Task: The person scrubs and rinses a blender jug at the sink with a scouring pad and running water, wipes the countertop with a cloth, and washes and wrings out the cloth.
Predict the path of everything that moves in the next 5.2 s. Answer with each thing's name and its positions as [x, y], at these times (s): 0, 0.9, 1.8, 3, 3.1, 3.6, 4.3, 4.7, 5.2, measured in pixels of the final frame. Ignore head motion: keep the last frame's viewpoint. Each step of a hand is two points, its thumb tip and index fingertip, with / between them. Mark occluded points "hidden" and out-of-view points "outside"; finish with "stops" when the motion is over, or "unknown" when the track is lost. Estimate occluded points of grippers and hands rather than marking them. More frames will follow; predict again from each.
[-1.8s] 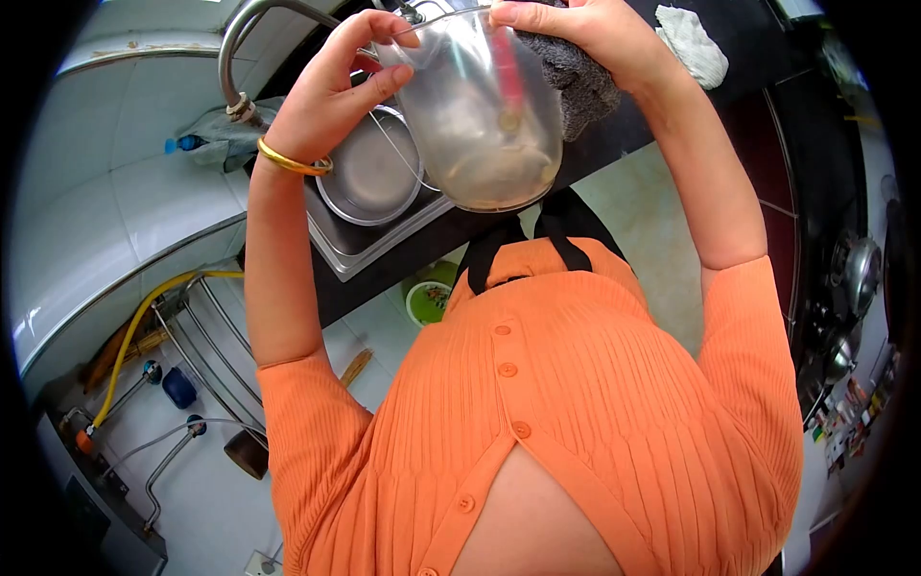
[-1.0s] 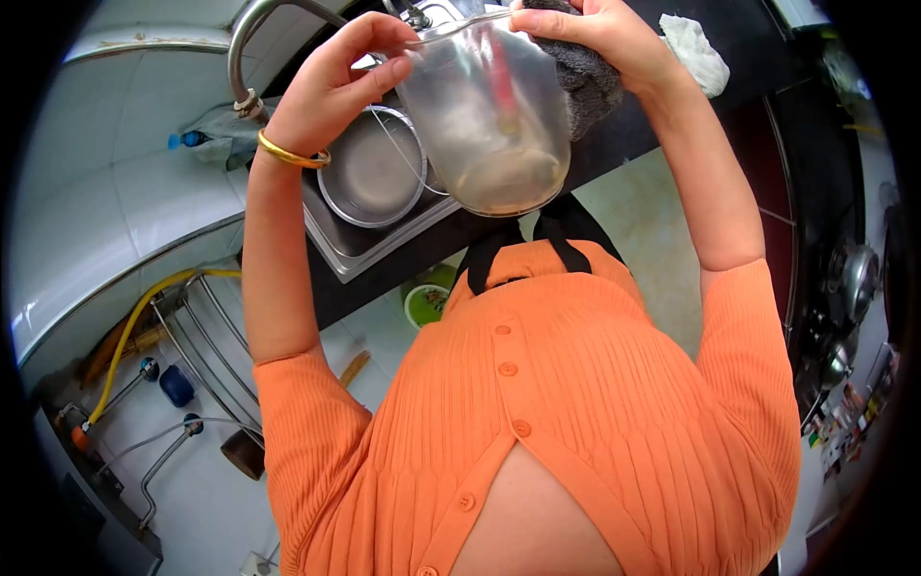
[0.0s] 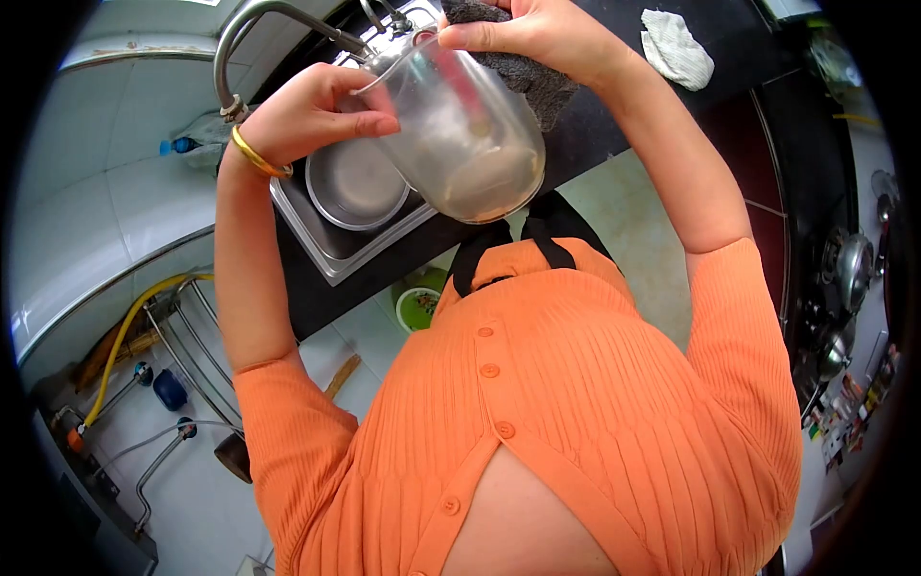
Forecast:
clear blender jug with red handle: [455, 130] [416, 90] [437, 108] [328, 201] [314, 214] [308, 211] [376, 148] [374, 108] [340, 101]
dark gray scouring cloth: [530, 72] [509, 111] [559, 158] [443, 91] [437, 108] [414, 108] stops
left hand: [394, 128]/[385, 126] [420, 173]/[392, 167] [348, 102]/[333, 62] [297, 263]/[320, 280] [284, 267]/[309, 289] [274, 269]/[299, 276] [369, 219]/[388, 215] [398, 174]/[395, 166] [373, 166]/[372, 157]
right hand: [446, 43]/[424, 30] [488, 129]/[485, 103] [543, 141]/[534, 132] [395, 73]/[395, 65] [408, 102]/[408, 83] [336, 168]/[351, 157] [438, 108]/[437, 90] [425, 138]/[452, 34] [376, 148]/[373, 30]

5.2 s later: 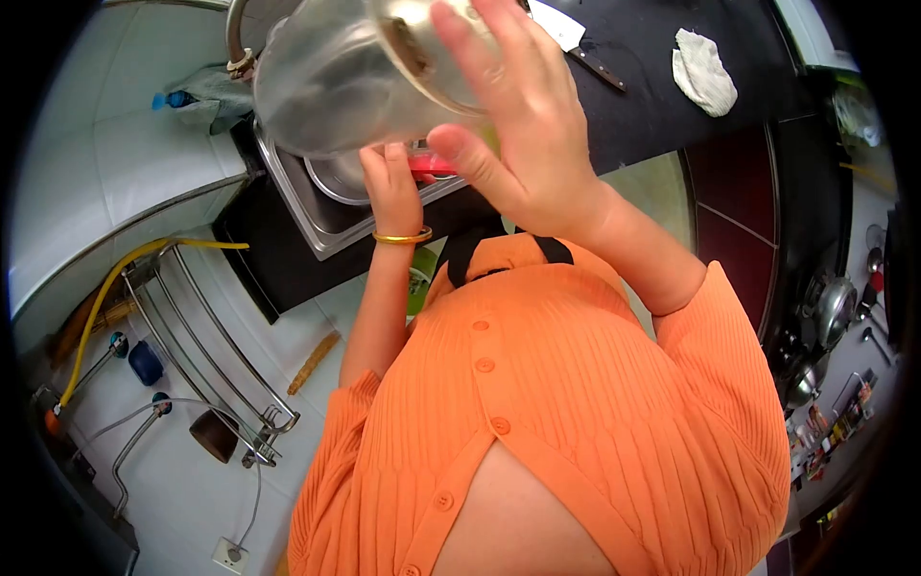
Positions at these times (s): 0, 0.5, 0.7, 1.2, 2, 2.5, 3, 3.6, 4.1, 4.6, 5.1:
clear blender jug with red handle: [377, 72] [372, 55] [399, 23] outside [421, 4] [415, 16] [346, 96] [303, 114] [307, 127] [303, 139] [364, 56]
left hand: [393, 146]/[391, 136] [393, 128]/[398, 113] [407, 108]/[414, 88] [440, 87]/[456, 88] [443, 106]/[464, 92] [438, 120]/[463, 108] [451, 112]/[460, 101] [419, 129]/[436, 96] [439, 140]/[448, 93] [448, 136]/[454, 99] [437, 153]/[465, 132]
right hand: [434, 140]/[463, 2] [456, 126]/[435, 41] [514, 132]/[479, 93] [537, 123]/[448, 116] [589, 87]/[488, 115] [573, 70]/[486, 107] [429, 221]/[437, 205] [368, 282]/[386, 233] [393, 304]/[406, 253] [411, 315]/[418, 266] [529, 175]/[482, 184]

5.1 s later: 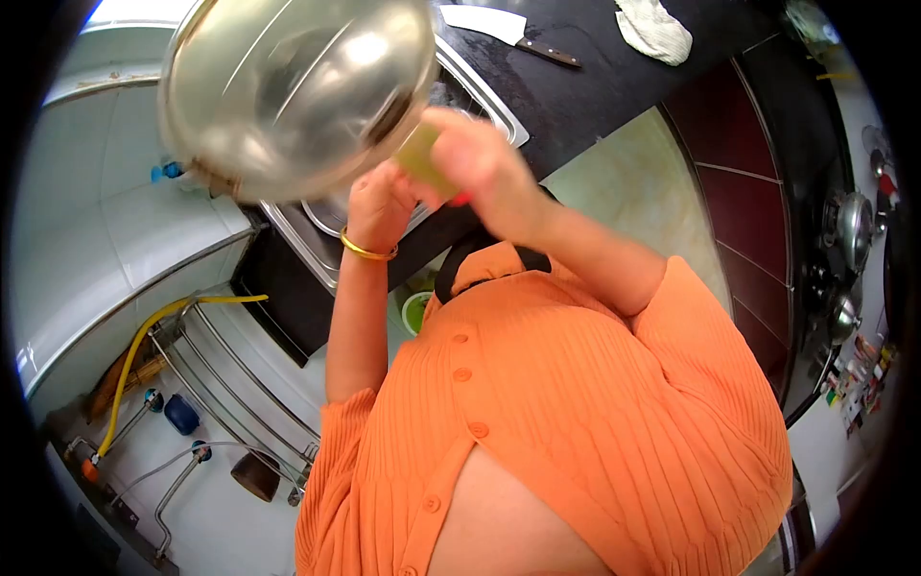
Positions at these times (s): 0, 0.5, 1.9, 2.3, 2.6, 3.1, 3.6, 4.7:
clear blender jug with red handle: [299, 95] [365, 83] [357, 89] [362, 98] [343, 109] [323, 119] [344, 103] [330, 122]
left hand: [392, 162]/[414, 138] [409, 156]/[427, 134] [405, 152]/[414, 134] [403, 165]/[411, 142] [399, 161]/[411, 147] [383, 178]/[408, 181] [381, 161]/[405, 165] [394, 179]/[410, 189]
right hand: [437, 145]/[414, 170] [495, 72]/[444, 113] [462, 109]/[416, 150] [487, 94]/[439, 143] [449, 136]/[413, 173] [423, 143]/[393, 179] [431, 121]/[387, 168] [402, 138]/[380, 183]

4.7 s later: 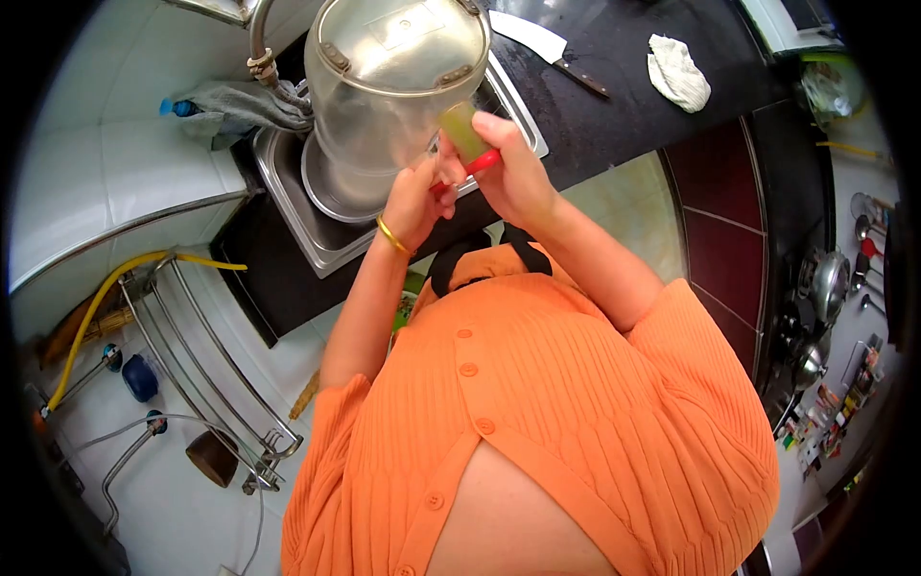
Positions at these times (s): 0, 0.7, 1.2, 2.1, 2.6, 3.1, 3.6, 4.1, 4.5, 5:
clear blender jug with red handle: [396, 84] [415, 79] [366, 117] [382, 105] [383, 103] [377, 106] [380, 107] [400, 98] [426, 84] [466, 67]
left hand: [436, 159]/[449, 172] [435, 153]/[452, 154] [445, 143]/[455, 126] [471, 136]/[473, 119] [473, 131]/[476, 116] [468, 130]/[473, 111] [471, 132]/[474, 111] [493, 131]/[499, 111] [513, 114]/[513, 95] [544, 86]/[543, 79]
right hand: [480, 115]/[443, 153] [482, 150]/[455, 173] [415, 248]/[426, 219] [440, 242]/[447, 204] [440, 242]/[447, 203] [442, 244]/[446, 207] [451, 242]/[454, 207] [469, 232]/[472, 196] [511, 218]/[509, 178] [560, 202]/[548, 165]

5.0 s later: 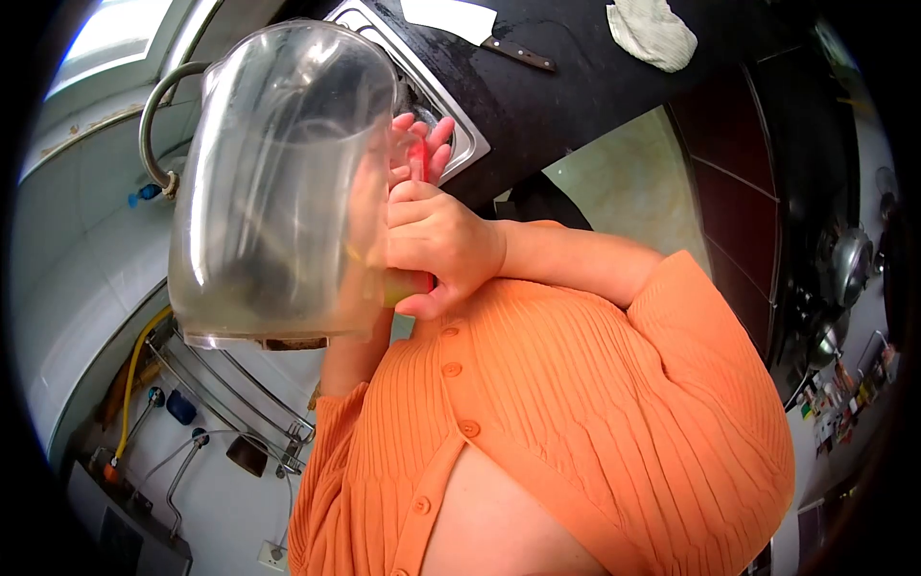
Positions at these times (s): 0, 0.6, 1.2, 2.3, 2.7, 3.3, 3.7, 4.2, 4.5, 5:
clear blender jug with red handle: [285, 190] [280, 184] [379, 115] [361, 120] [387, 138] [313, 171] [248, 256] [253, 261] [265, 261] [283, 273]
left hand: [398, 142]/[406, 123] [355, 110]/[371, 105] [376, 100]/[389, 93] [320, 184]/[326, 166] [327, 176]/[326, 156] [306, 177]/[319, 155] [302, 187]/[322, 167] [316, 182]/[329, 155] [331, 191]/[346, 153] [320, 208]/[337, 197]
right hand: [399, 309]/[390, 265] [402, 203]/[403, 182] [378, 119]/[373, 135] [327, 190]/[322, 209] [353, 201]/[335, 213] [334, 194]/[325, 182] [331, 227]/[326, 195] [344, 225]/[333, 194] [358, 214]/[346, 178] [370, 214]/[375, 227]

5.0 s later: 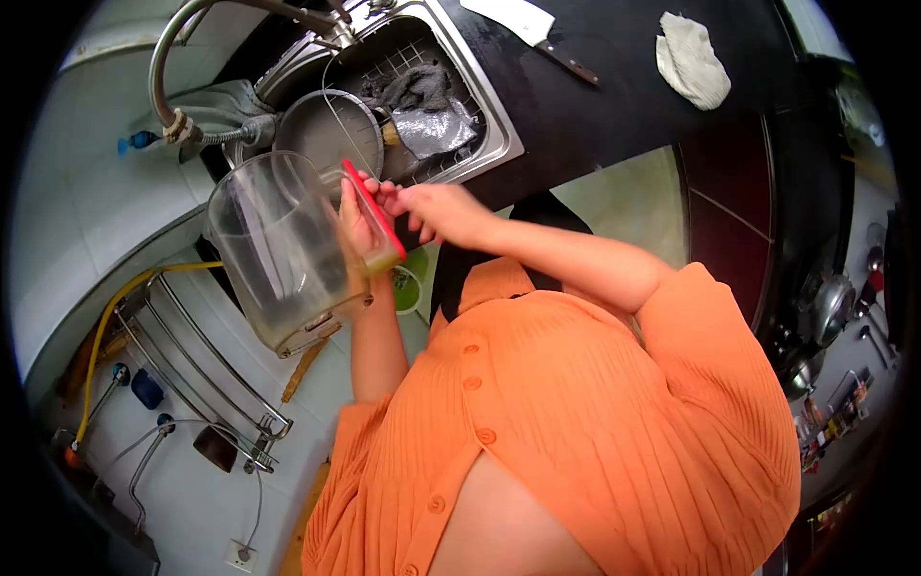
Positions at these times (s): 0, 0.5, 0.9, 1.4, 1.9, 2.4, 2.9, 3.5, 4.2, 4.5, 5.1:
clear blender jug with red handle: [288, 252] [272, 246] [300, 224] [343, 184] [320, 177] [317, 180] [275, 183] [353, 125] [355, 129] [302, 151] [253, 164]
dark gray scouring cloth: [414, 89] [399, 91] [360, 175] [393, 167] [392, 151] [419, 166] [419, 166] [405, 149] [417, 161] [422, 166] [427, 161]
left hand: [341, 183]/[362, 174] [331, 200]/[351, 190] [378, 198]/[364, 171] [424, 180]/[415, 166] [419, 180]/[423, 177] [399, 190]/[401, 207] [379, 210]/[377, 224] [385, 168]/[405, 178] [392, 162]/[408, 173] [387, 195]/[391, 214] [347, 192]/[352, 213]
right hand: [404, 198]/[402, 214] [424, 93]/[433, 75] [358, 196]/[371, 169] [391, 180]/[396, 139] [373, 162]/[384, 126] [371, 162]/[355, 142] [373, 162]/[377, 142] [373, 135]/[381, 116] [363, 127]/[379, 114] [375, 153]/[386, 131] [390, 126]/[404, 96]

